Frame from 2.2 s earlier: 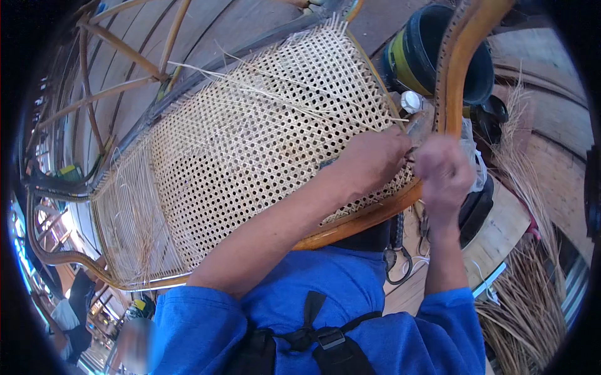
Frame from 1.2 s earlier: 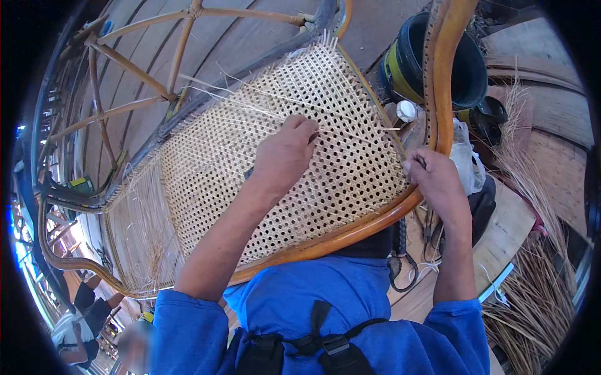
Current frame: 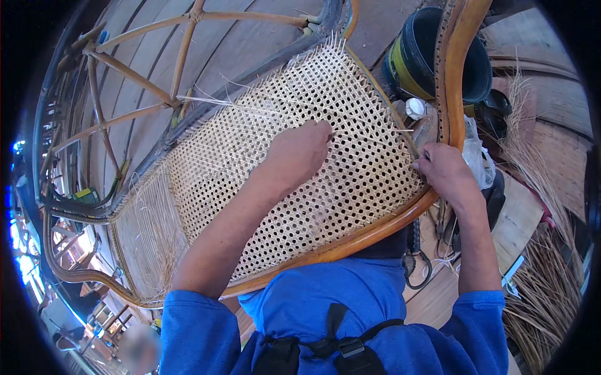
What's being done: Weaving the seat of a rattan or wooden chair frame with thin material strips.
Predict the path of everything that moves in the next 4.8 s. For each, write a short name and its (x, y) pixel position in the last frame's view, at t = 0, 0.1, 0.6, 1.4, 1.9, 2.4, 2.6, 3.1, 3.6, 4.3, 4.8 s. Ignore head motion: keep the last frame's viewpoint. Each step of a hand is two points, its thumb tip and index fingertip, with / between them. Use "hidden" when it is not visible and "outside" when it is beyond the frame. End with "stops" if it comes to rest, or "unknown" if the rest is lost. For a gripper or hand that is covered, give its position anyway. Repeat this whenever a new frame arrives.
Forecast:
knife with dark wrapped handle: (300, 152) (305, 149) (329, 134) (330, 132) hidden hidden hidden hidden (319, 190) stops
thin metal awl: (427, 156) (426, 155) (422, 155) (426, 153) (422, 155) (490, 176) (462, 167) (441, 161) (427, 166) (426, 162) (441, 173)
left hand: (325, 141)/(321, 138) (329, 141)/(318, 138) (337, 144)/(316, 149) (332, 141)/(314, 147) (330, 142)/(312, 148) (330, 140)/(310, 145) (328, 137)/(309, 142) (334, 130)/(330, 119) (384, 186)/(403, 162) (388, 188)/(401, 165) (387, 190)/(408, 167)
right hand: (416, 164)/(424, 164) (416, 164)/(424, 165) (416, 166)/(423, 165) (417, 164)/(426, 167) (413, 169)/(424, 166) (550, 147)/(524, 149) (535, 147)/(507, 151) (502, 125)/(476, 142) (472, 175)/(450, 179) (442, 155)/(430, 163) (507, 159)/(479, 170)

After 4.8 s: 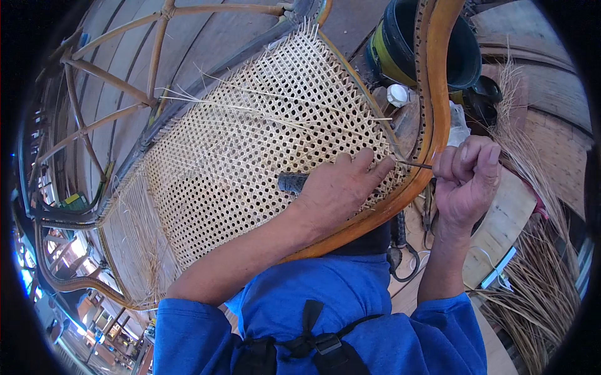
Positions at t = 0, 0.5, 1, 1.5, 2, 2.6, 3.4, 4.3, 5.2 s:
knife with dark wrapped handle: (293, 184) (293, 183) (296, 182) (296, 182) (293, 181) (296, 179) (293, 183) (261, 172) (268, 158)
thin metal awl: (423, 166) (419, 166) (406, 159) (434, 151) (415, 160) (404, 152) (411, 143) (399, 154) (405, 135)
left hand: (365, 184)/(387, 158) (364, 184)/(388, 160) (365, 186)/(387, 162) (365, 186)/(385, 162) (365, 185)/(386, 162) (367, 186)/(380, 163) (363, 182)/(377, 150) (339, 147)/(340, 133) (341, 126)/(338, 119)
right hand: (499, 152)/(466, 162) (489, 150)/(460, 164) (443, 123)/(422, 138) (497, 112)/(466, 125) (473, 126)/(446, 141) (405, 94)/(393, 105) (481, 108)/(444, 120) (359, 141)/(366, 135) (465, 97)/(440, 116)

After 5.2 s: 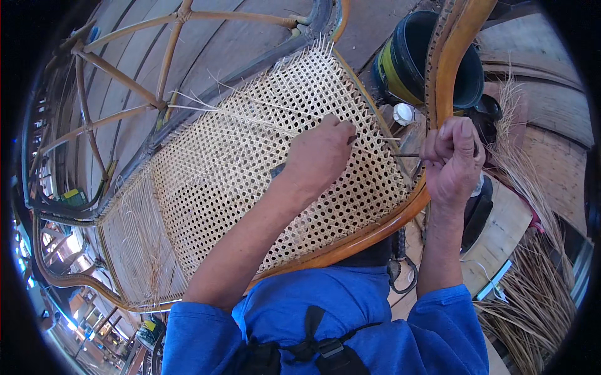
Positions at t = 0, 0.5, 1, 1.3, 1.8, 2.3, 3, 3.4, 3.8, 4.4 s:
knife with dark wrapped handle: (279, 171) (293, 168) (300, 167) (305, 167) (309, 154) (256, 157) (343, 113) (343, 110) (340, 108) (298, 193)
thin metal awl: (413, 156) (433, 150) (429, 161) (438, 165) (444, 171) (474, 141) (404, 132) (404, 130) (398, 131) (417, 138)
left hand: (351, 143)/(348, 136) (369, 143)/(368, 137) (390, 148)/(385, 144) (375, 139)/(373, 136) (378, 140)/(377, 136) (335, 126)/(327, 120) (357, 130)/(330, 129) (352, 127)/(330, 129) (348, 125)/(330, 128) (386, 192)/(382, 155)
right hand: (469, 123)/(445, 139) (492, 131)/(465, 133) (471, 129)/(453, 132) (469, 136)/(453, 135) (476, 143)/(460, 143) (455, 126)/(444, 134) (390, 140)/(400, 146) (391, 136)/(400, 149) (388, 135)/(401, 135) (496, 107)/(464, 129)

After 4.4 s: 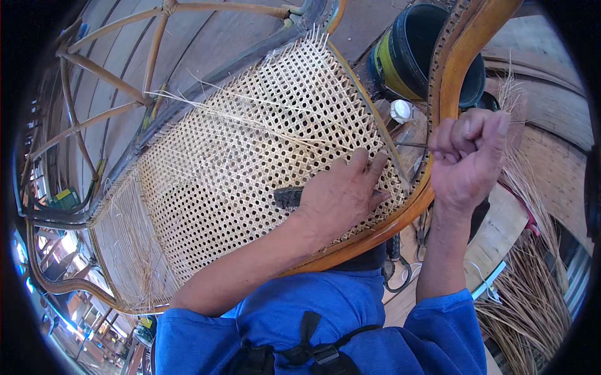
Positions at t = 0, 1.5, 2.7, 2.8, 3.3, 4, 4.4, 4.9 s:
knife with dark wrapped handle: (289, 197) (296, 199) (130, 169) (112, 166) (277, 238) (276, 146) (302, 109) (321, 104)
thin metal awl: (419, 145) (442, 144) hidden hidden hidden hidden hidden hidden
thin pale rattan strip: hidden hidden (272, 130) (229, 138) (478, 190) (378, 149) (394, 166) (396, 169)
left hand: (382, 196)/(379, 157) (383, 191)/(379, 157) (211, 118)/(205, 119) (125, 160)/(127, 154) (282, 194)/(301, 215) (336, 150)/(323, 151) (348, 139)/(346, 137) (359, 142)/(355, 139)
right hand: (508, 119)/(471, 139) (488, 102)/(451, 109) (397, 173)/(393, 163) (359, 149)/(358, 141) (518, 173)/(509, 157) (389, 159)/(393, 162) (393, 179)/(395, 184) (388, 184)/(391, 190)

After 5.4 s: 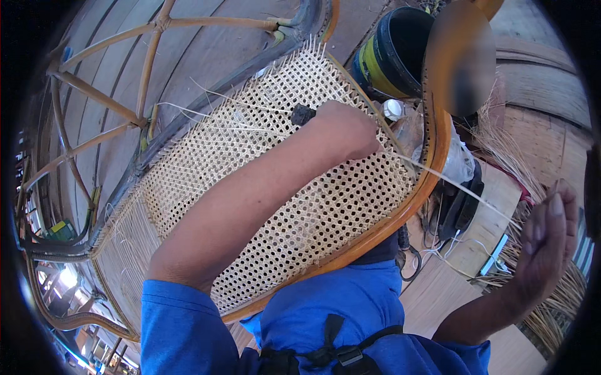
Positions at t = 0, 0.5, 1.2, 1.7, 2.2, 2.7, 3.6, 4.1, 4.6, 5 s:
knife with dark wrapped handle: (304, 115) (301, 114) (310, 121) (221, 94) (314, 105) (340, 101) (267, 106) (244, 107) (317, 98) (288, 109)
thin pale rattan strip: (460, 188) (391, 158) (384, 157) (351, 139) (398, 139) (400, 138) (378, 148) (357, 136) (396, 139) (394, 138)
left hand: (371, 148)/(350, 142) (350, 143)/(339, 142) (352, 147)/(344, 147) (319, 122)/(287, 111) (348, 140)/(345, 138) (357, 151)/(359, 144) (334, 125)/(313, 123) (330, 130)/(301, 123) (342, 141)/(342, 138) (334, 141)/(330, 137)
right hand: (551, 196)/(546, 178) (388, 166)/(389, 172) (384, 165)/(387, 169) (388, 129)/(384, 128) (374, 155)/(381, 161) (372, 157)/(380, 161) (375, 155)/(380, 153) (356, 142)/(362, 149) (367, 156)/(373, 161) (362, 152)/(369, 156)

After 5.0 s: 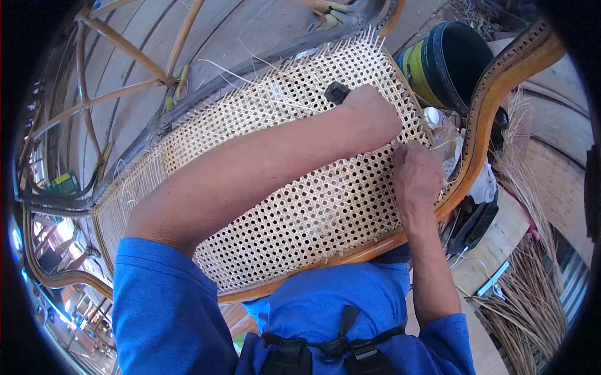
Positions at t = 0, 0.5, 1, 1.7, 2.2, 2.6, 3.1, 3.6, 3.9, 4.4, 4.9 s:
knife with dark wrapped handle: (338, 94) (286, 89) (380, 108) (307, 112) (225, 111) (227, 81) (221, 39) (407, 102) (380, 145) (333, 95) (332, 84)
thin pale rattan strip: (434, 146) (396, 148) (444, 164) (426, 162) hidden hidden hidden hidden hidden hidden hidden
thin pale rattan strip: hidden hidden hidden (349, 129) (306, 109) (299, 94) (344, 80) (496, 181) (401, 141) (410, 152) (396, 143)
left hand: (379, 136)/(374, 132) (362, 111)/(336, 105) (390, 120)/(373, 128) (332, 102)/(325, 104) (264, 72)/(259, 75) (242, 68)/(241, 70) (280, 27)/(258, 52) (410, 110)/(391, 124) (379, 149)/(369, 152) (376, 125)/(369, 124) (373, 131)/(369, 125)
right hand: (402, 152)/(407, 158) (406, 154)/(411, 151) (435, 192)/(442, 193) (438, 178)/(442, 174) (420, 160)/(420, 152) (420, 160)/(419, 153) (471, 129)/(458, 114) (579, 159)/(566, 130) (409, 136)/(407, 142) (405, 153)/(405, 162) (397, 148)/(402, 157)

